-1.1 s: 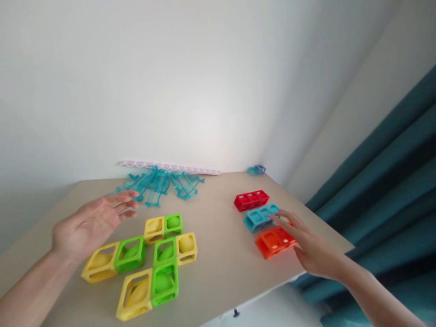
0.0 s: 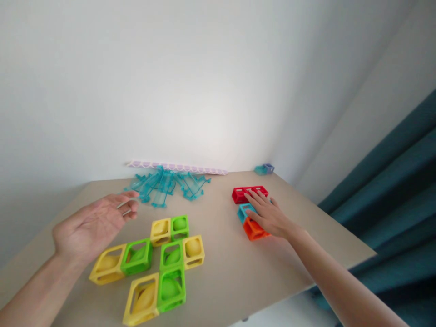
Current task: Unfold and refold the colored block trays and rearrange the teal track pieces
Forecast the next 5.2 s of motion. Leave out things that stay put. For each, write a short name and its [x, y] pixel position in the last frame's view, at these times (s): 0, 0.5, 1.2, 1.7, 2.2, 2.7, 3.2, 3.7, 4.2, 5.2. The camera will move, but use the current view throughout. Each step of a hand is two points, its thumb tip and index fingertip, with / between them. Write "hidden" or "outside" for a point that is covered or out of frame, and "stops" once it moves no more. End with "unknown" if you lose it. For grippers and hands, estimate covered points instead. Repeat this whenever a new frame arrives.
orange block tray: [261, 227] [261, 230] [261, 230] [263, 229] [271, 235] [273, 242] [269, 240] [268, 239] [265, 239] [269, 234]
yellow cube block: [142, 300] [142, 300] hidden hidden hidden hidden hidden hidden hidden [112, 298]
green cube block: [180, 227] [180, 227] [180, 227] [180, 227] [180, 227] [180, 227] [180, 227] [180, 227] [180, 227] [169, 220]
green cube block: [172, 256] [172, 256] hidden hidden hidden hidden hidden hidden hidden [138, 251]
green cube block: [172, 289] [172, 289] [172, 289] [172, 289] [172, 289] hidden hidden hidden hidden [164, 275]
left hand: [102, 199]/[123, 198] [243, 203]/[246, 191] [258, 206]/[259, 200] [259, 206]/[262, 200] [259, 208]/[262, 202] [258, 207]/[261, 200] [250, 197]/[252, 193] [252, 198]/[254, 195] [252, 189]/[255, 187] [134, 222]/[153, 208]
right hand: [246, 209]/[245, 194] [246, 213]/[243, 195] [247, 216]/[257, 186] [258, 217]/[282, 193] [270, 227]/[277, 209] [276, 236]/[292, 222] [260, 231]/[260, 211] [259, 230]/[260, 210] [259, 230]/[260, 209] [163, 231]/[156, 216]

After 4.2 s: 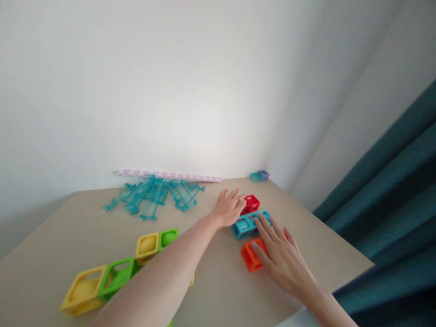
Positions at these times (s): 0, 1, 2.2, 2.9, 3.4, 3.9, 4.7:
yellow cube block: [147, 247] [147, 247] [149, 243] [144, 227] [158, 225] [161, 228] [165, 233]
yellow cube block: [184, 269] [184, 269] [184, 269] [184, 269] [184, 269] [184, 269] [178, 255]
yellow cube block: [84, 290] [84, 290] [84, 290] [84, 290] [84, 290] [81, 304] [93, 294]
green cube block: [119, 276] [119, 276] [119, 276] [119, 276] [119, 276] [117, 276] [125, 253]
green cube block: [168, 239] [161, 235] [163, 245] [155, 247] [153, 250] [153, 250] [138, 246]
green cube block: hidden [117, 280] [103, 290] stops
left hand: [246, 199]/[250, 196] [118, 241]/[141, 222] [126, 256]/[150, 229] [129, 234]/[133, 221] [117, 258]/[146, 214] [121, 290]/[158, 242] [139, 265]/[157, 233]
right hand: [254, 243]/[255, 220] [149, 249]/[143, 232] [150, 255]/[151, 227] [149, 242]/[156, 213] [151, 237]/[157, 225] unknown

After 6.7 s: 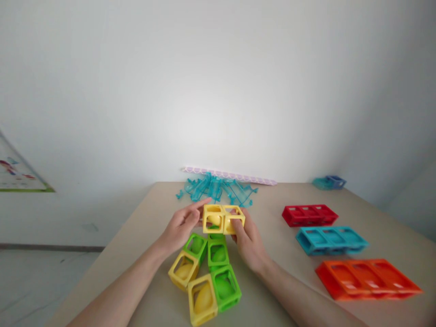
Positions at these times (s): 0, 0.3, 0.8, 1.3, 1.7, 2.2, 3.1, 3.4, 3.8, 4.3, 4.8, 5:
yellow cube block: [234, 220] [225, 217] [221, 226] [210, 223] [205, 206] [205, 214] [196, 204] [203, 209] [207, 214] [218, 226] [207, 211] [209, 210]
yellow cube block: [213, 219] [205, 217] [200, 225] [190, 219] [187, 214] [187, 220] [177, 211] [185, 215] [189, 218] [197, 229] [185, 218] [187, 219]
yellow cube block: [202, 299] [202, 299] [202, 299] [202, 299] [202, 289] [209, 269] [208, 258] [208, 258] [212, 257] [214, 255] [212, 255] [211, 249]
yellow cube block: [184, 270] [184, 270] [184, 270] [184, 270] [184, 270] [184, 270] [197, 287] [197, 286] [198, 283] [203, 275] [199, 276] [202, 271]
green cube block: [196, 246] [196, 246] [196, 246] [196, 246] [196, 246] [196, 246] [179, 267] [187, 249] stops
green cube block: [218, 254] [218, 254] [218, 254] [218, 254] [213, 254] [211, 247] [206, 230] stops
green cube block: [225, 286] [225, 286] [225, 286] [225, 286] [223, 281] [224, 257] [212, 245] stops
left hand: [204, 216]/[210, 201] [210, 224]/[208, 202] [206, 226]/[208, 209] [200, 219]/[203, 205] [195, 204]/[197, 201] [198, 209]/[199, 208] [187, 204]/[188, 200] [193, 206]/[195, 203] [198, 210]/[201, 207] [207, 220]/[210, 217] [192, 207]/[197, 205] [195, 208]/[201, 207]
right hand: [233, 216]/[228, 216] [229, 225]/[224, 208] [225, 235]/[222, 213] [223, 245]/[213, 220] [211, 307]/[193, 282] [216, 277]/[208, 264] [223, 262]/[211, 271] [208, 303]/[207, 265] [208, 308]/[204, 277] [210, 272]/[199, 286] [213, 272]/[199, 269] [208, 259]/[197, 249]

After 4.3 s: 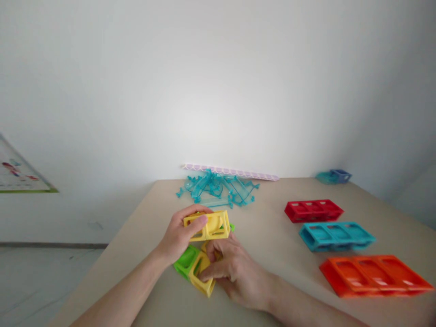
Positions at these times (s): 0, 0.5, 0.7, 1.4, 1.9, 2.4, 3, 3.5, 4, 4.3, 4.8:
yellow cube block: [218, 224] [206, 209] [209, 208] [209, 214] [212, 214] [209, 215] [202, 216] [189, 209] [189, 204] [198, 210] [199, 216]
yellow cube block: [196, 227] [184, 217] [186, 218] [191, 219] [192, 219] [187, 223] [198, 242] [186, 232] [187, 226] [192, 232] [195, 242]
yellow cube block: [213, 253] [212, 254] [211, 247] [208, 254] [205, 261] [216, 241] [227, 221] [233, 219] [223, 224] [221, 225] [222, 219]
yellow cube block: [203, 274] [198, 275] [202, 270] [221, 275] [225, 272] [237, 249] [250, 224] [255, 226] [249, 231] [247, 232] [248, 224]
left hand: [206, 218]/[210, 214] [190, 205]/[196, 203] [194, 206]/[200, 205] [202, 211]/[204, 208] [203, 210]/[206, 207] [196, 218]/[200, 210] [203, 222]/[199, 206] [183, 197]/[201, 206] [182, 200]/[192, 199] [191, 205]/[205, 203] [199, 217]/[201, 197]
right hand: [210, 270]/[199, 284] [214, 270]/[199, 268] [209, 257]/[198, 248] [216, 261]/[207, 255] [212, 258]/[210, 252] unknown

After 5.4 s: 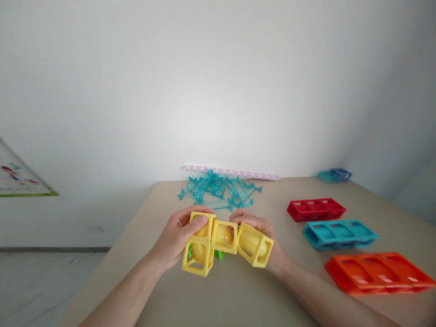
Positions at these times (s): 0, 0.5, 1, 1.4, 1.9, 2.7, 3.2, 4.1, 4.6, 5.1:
yellow cube block: [202, 226] [204, 227] [202, 228] [204, 228] [198, 224] [194, 216] [197, 221] [209, 224] stops
yellow cube block: [198, 256] [196, 254] [194, 255] [204, 254] [204, 250] [205, 237] [206, 249] [217, 250] [214, 253] [213, 253]
yellow cube block: [225, 236] [222, 252] [223, 242] [229, 233] [221, 220] [214, 207] [221, 213] [230, 214] [232, 222] [232, 223]
yellow cube block: [255, 245] [255, 261] [254, 255] [258, 235] [254, 229] [234, 226] [229, 244] [238, 238] [238, 248] [236, 249]
left hand: [210, 219]/[213, 214] [208, 212]/[214, 224] [210, 219]/[216, 211] [218, 242]/[213, 211] [215, 228]/[209, 209] [208, 214]/[201, 202] [209, 222]/[204, 204] [222, 238]/[205, 196] [222, 245]/[218, 208] [224, 246]/[218, 209]
right hand: [234, 242]/[231, 233] [234, 254]/[227, 242] [235, 243]/[230, 233] [241, 231]/[238, 223] [242, 218]/[236, 208] [233, 228]/[223, 219] [233, 241]/[214, 234] [239, 225]/[236, 200] [235, 232]/[235, 204] [233, 234]/[235, 205]

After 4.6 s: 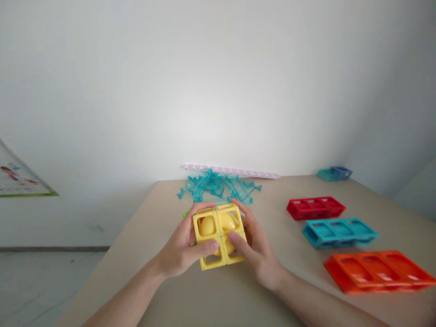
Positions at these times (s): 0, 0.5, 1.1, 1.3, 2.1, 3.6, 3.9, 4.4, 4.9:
yellow cube block: [206, 225] [205, 226] [212, 225] [237, 205] [293, 177] [302, 178] stops
yellow cube block: [211, 253] [210, 253] [213, 254] [229, 231] [293, 186] [300, 186] stops
yellow cube block: [230, 221] [229, 222] [236, 225] [264, 216] [308, 176] [320, 178] stops
yellow cube block: [235, 247] [233, 248] [238, 254] [254, 240] [307, 186] [317, 187] stops
green cube block: hidden hidden [193, 248] [193, 248] [193, 248] [209, 247] [214, 262] [208, 274] [223, 243]
green cube block: hidden hidden hidden hidden [195, 217] [196, 226] [194, 241] [184, 257] [197, 244]
green cube block: hidden hidden hidden hidden [205, 224] [213, 225] [212, 235] [203, 243] [209, 226]
green cube block: [219, 244] [219, 244] [219, 244] [219, 244] [219, 244] [231, 228] [231, 232] [221, 235] [228, 215]
left hand: [220, 244]/[216, 207] [222, 245]/[216, 208] [202, 226]/[212, 204] [203, 223]/[216, 211] [191, 210]/[195, 207] [202, 207]/[203, 211] [199, 205]/[201, 210] [212, 233]/[221, 231] [214, 223]/[220, 211]
right hand: [233, 231]/[233, 203] [231, 233]/[233, 204] [238, 234]/[239, 207] [259, 220]/[263, 198] [313, 181]/[307, 171] [225, 238]/[215, 218] [227, 245]/[213, 224] [220, 245]/[216, 219] [229, 212]/[225, 205]

